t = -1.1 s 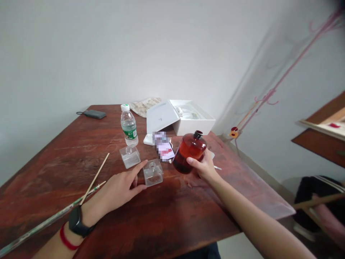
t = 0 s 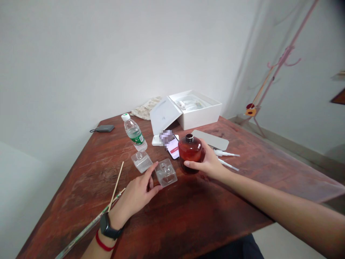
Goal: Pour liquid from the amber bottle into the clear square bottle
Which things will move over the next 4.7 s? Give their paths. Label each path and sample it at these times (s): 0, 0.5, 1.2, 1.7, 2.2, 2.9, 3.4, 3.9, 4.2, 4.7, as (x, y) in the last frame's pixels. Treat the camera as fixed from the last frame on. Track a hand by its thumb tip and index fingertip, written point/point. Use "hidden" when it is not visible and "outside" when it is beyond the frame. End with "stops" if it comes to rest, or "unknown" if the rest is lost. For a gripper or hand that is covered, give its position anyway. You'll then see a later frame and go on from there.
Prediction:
amber bottle: (191, 153) (190, 152) (190, 153) (186, 155) (186, 156) (186, 156) (186, 155) (185, 157) stops
right hand: (182, 162)/(186, 141) (182, 163)/(186, 141) (182, 164)/(186, 141) (183, 170)/(180, 144) (183, 169)/(180, 144) (183, 170)/(181, 145) (183, 170)/(180, 146) stops

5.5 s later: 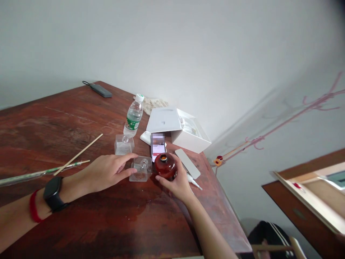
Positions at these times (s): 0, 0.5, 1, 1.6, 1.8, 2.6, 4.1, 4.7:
left hand: (135, 168)/(135, 158) (136, 172)/(136, 154) (135, 173)/(136, 155) (135, 174)/(137, 155) (134, 174)/(137, 155) (134, 174)/(137, 155) (133, 175)/(137, 155) (132, 177)/(135, 158)

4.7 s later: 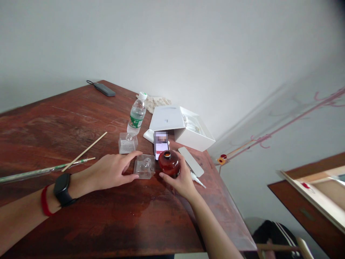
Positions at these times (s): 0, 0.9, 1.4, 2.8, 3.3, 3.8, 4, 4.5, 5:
left hand: (136, 174)/(139, 155) (136, 174)/(140, 155) (135, 178)/(139, 159) (140, 175)/(144, 153) stops
right hand: (160, 174)/(171, 152) (161, 173)/(171, 152) (161, 175)/(171, 153) (164, 175)/(166, 155) (166, 173)/(166, 155) (167, 172)/(167, 155) (168, 170)/(168, 155) stops

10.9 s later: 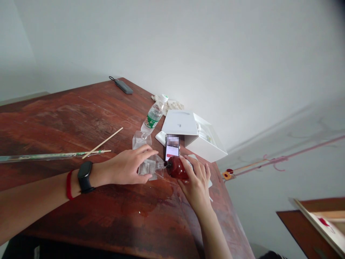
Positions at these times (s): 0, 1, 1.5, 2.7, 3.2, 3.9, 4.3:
left hand: (149, 175)/(159, 154) (148, 175)/(158, 154) (149, 175)/(159, 154) (149, 174)/(157, 155) (148, 171)/(155, 153) (147, 169)/(155, 152) (146, 169)/(154, 152)
right hand: (180, 173)/(179, 158) (178, 171)/(179, 159) (179, 172)/(179, 157) (175, 175)/(177, 157) (169, 174)/(176, 156) (163, 176)/(182, 159) (164, 175)/(183, 159)

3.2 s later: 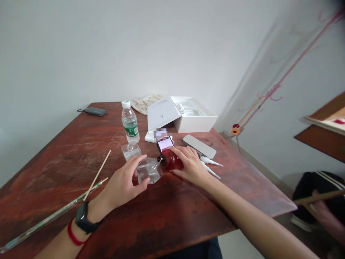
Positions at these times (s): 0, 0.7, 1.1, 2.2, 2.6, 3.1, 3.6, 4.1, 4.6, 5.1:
right hand: (172, 167)/(167, 149) (165, 173)/(174, 148) stops

